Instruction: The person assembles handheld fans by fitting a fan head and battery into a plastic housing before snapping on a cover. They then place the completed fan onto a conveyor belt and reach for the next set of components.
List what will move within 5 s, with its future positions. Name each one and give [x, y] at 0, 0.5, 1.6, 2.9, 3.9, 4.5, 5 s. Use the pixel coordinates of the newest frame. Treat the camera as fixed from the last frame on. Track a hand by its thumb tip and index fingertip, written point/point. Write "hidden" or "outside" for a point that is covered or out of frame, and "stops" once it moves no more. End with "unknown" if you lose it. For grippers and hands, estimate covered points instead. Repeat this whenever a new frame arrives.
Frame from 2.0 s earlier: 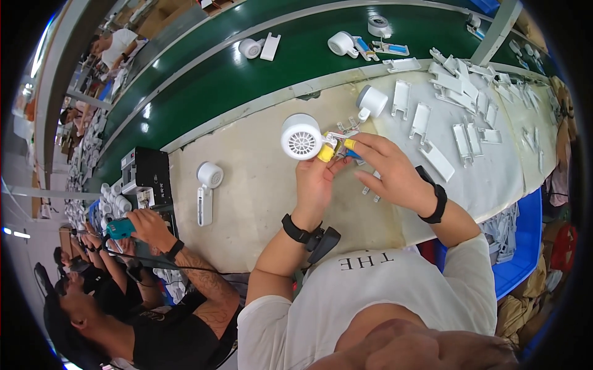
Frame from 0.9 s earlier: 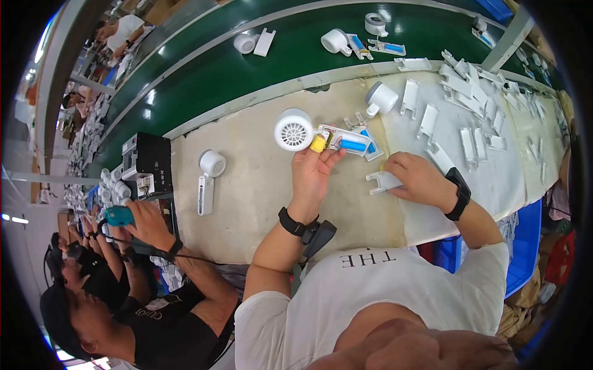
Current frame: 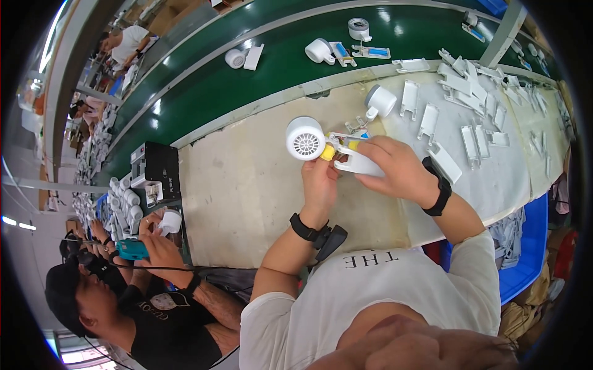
white handheld fan with blue battery: [321, 142] [319, 148] [286, 153] [173, 220] stops
white plastic handle cover: [359, 164] [351, 159] [345, 168] hidden hidden hidden hidden
white handheld fan with blue battery: [244, 58] [244, 58] [244, 58] [215, 73] [389, 150] [383, 152] [372, 167]
left hand: [327, 147]/[330, 134] [322, 153]/[326, 136] [315, 151]/[316, 129] [219, 75]/[220, 77] [358, 160]/[366, 147] [360, 168]/[356, 152] [364, 185]/[361, 175]
right hand: [367, 177]/[359, 147] [355, 170]/[347, 141] [355, 193]/[368, 178] [358, 200]/[353, 187] [399, 148]/[404, 139] [400, 162]/[387, 119] [385, 180]/[371, 144]

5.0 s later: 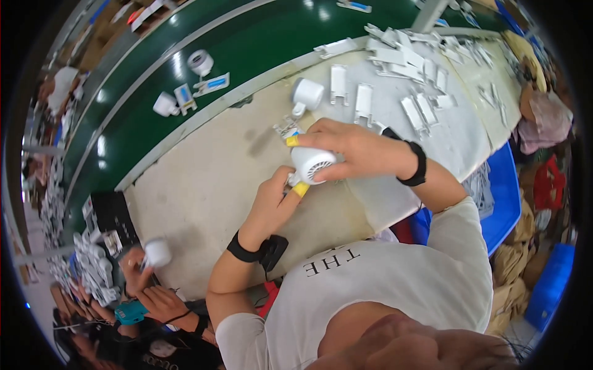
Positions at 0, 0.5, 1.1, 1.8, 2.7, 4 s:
white handheld fan with blue battery: [308, 168] [261, 155] [250, 154] [243, 159] [223, 174] [200, 197]
white plastic handle cover: hidden [383, 135] [298, 172] [288, 156] [280, 163] hidden
left hand: [305, 189]/[299, 178] [270, 156]/[279, 143] [277, 162]/[276, 148] [265, 156]/[264, 138] [256, 160]/[248, 136] [206, 199]/[198, 185]
right hand: [325, 179]/[300, 145] [385, 148]/[385, 120] [311, 177]/[288, 154] [303, 163]/[286, 131] [297, 178]/[300, 160] [300, 189]/[291, 174]

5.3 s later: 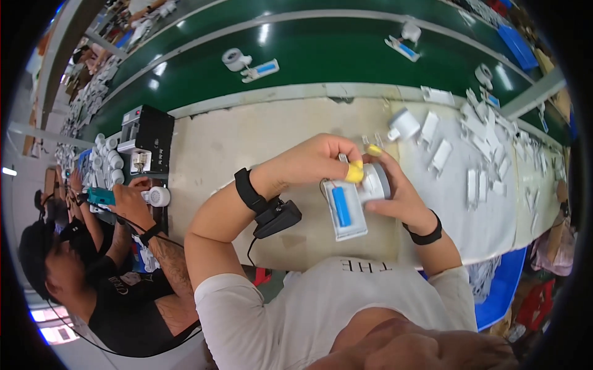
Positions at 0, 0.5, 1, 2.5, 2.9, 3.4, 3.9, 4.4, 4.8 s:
white handheld fan with blue battery: [357, 194] [376, 196] [387, 196] [366, 157] [357, 156] [365, 161] [346, 164] [340, 163] [290, 134]
white plastic handle cover: [472, 187] [472, 187] [472, 187] [473, 181] [443, 209] [439, 204] [371, 175] [383, 179] hidden
left hand: [355, 176]/[360, 171] [355, 174]/[369, 159] [366, 188]/[371, 180] [353, 160]/[364, 152] [345, 157]/[353, 146] [358, 165]/[366, 150] [355, 166]/[353, 147] [363, 164]/[365, 135] [287, 145]/[279, 132]
right hand: [370, 204]/[374, 149] [422, 172]/[393, 159] [406, 182]/[423, 168] [469, 192]/[478, 170] [452, 207]/[459, 195] [428, 218]/[437, 190] [368, 186]/[375, 154] [394, 195]/[400, 185] [363, 204]/[360, 184]

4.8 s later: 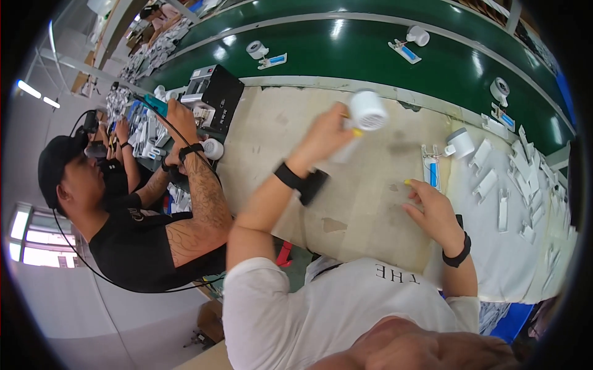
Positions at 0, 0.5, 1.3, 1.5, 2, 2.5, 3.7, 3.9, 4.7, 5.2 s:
white handheld fan with blue battery: [359, 120] [270, 129] [270, 129] [270, 129] [270, 129] [270, 129] hidden hidden hidden hidden
white handheld fan with blue battery: [264, 55] [259, 51] [355, 55] [444, 171] [456, 220] [459, 214] [504, 232] [492, 207] [481, 209] [455, 202]
white plastic handle cover: [503, 212] [503, 212] [503, 212] [503, 212] [503, 212] [503, 212] [503, 212] [500, 207] [479, 179] [487, 199]
left hand: [352, 132]/[346, 118] [259, 86]/[256, 78] [343, 63]/[352, 62] [413, 159]/[422, 157] [430, 205]/[443, 204] [430, 204]/[437, 194] [420, 228]/[417, 219] [426, 204]/[428, 203] [435, 191]/[441, 184] [427, 200]/[433, 183]
right hand: [408, 207]/[410, 187] [412, 210]/[412, 193] [426, 186]/[446, 149] [450, 195]/[443, 155] [456, 214]/[469, 208] [464, 214]/[464, 216] [437, 230]/[441, 199] [484, 208]/[493, 187] [464, 195]/[475, 156] [460, 224]/[474, 178]

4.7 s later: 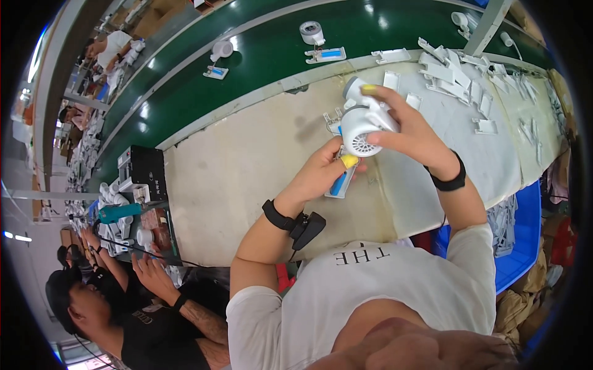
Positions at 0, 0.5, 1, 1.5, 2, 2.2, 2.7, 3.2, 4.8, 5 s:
white handheld fan with blue battery: [354, 148] [351, 151] [357, 158] [353, 152] [347, 140] [335, 145] [304, 116] [303, 127] [306, 128] [291, 130]
white plastic handle cover: [382, 115] [405, 126] [423, 124] [403, 128] [376, 117] [383, 98] [360, 127] [354, 146] [339, 130] [338, 136]
left hand: [351, 151]/[357, 141] [347, 164]/[346, 145] [356, 162]/[362, 159] [358, 172]/[353, 155] [353, 168]/[350, 154] [344, 149]/[352, 145] [318, 120]/[322, 106] [330, 135]/[325, 116] [328, 131]/[324, 114] [310, 127]/[304, 109]
right hand: [375, 138]/[372, 96] [388, 167]/[384, 115] [407, 157]/[388, 103] [394, 161]/[378, 107] [368, 146]/[359, 106] [370, 124]/[363, 92] [358, 144]/[356, 106] [351, 161]/[343, 125] [345, 140]/[338, 104] [348, 143]/[347, 113]

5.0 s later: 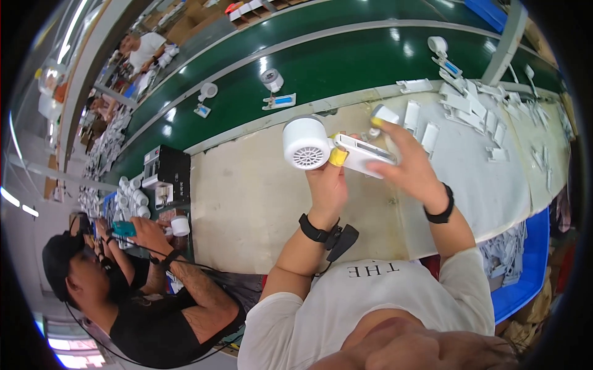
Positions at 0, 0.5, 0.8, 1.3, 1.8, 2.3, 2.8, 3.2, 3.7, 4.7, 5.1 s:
white handheld fan with blue battery: [329, 148] [317, 151] [255, 181] [208, 217] stops
white handheld fan with blue battery: [206, 99] [206, 99] [206, 99] [193, 104] [206, 101] [204, 104] [223, 105] [317, 133] [338, 151] [383, 145] [388, 146]
white handheld fan with blue battery: [275, 90] [275, 90] [275, 90] [268, 93] [269, 98] [267, 99] [260, 111] [305, 169] [313, 190] stops
left hand: [340, 148]/[336, 131] [347, 155]/[345, 134] [257, 194]/[250, 181] [207, 118]/[201, 114] [208, 114]/[205, 116] [217, 112]/[209, 112] [229, 116]/[226, 115] [281, 152]/[282, 144] [322, 145]/[324, 126] [359, 160]/[365, 152] [365, 166]/[359, 158]
right hand: [373, 165]/[374, 138] [370, 190]/[381, 177] [371, 208]/[360, 187] [260, 102]/[250, 90] [278, 88]/[265, 85] [277, 116]/[271, 110] [295, 115]/[292, 109] [364, 199]/[356, 189] [348, 165]/[342, 136] [394, 151]/[398, 125] [402, 151]/[394, 136]

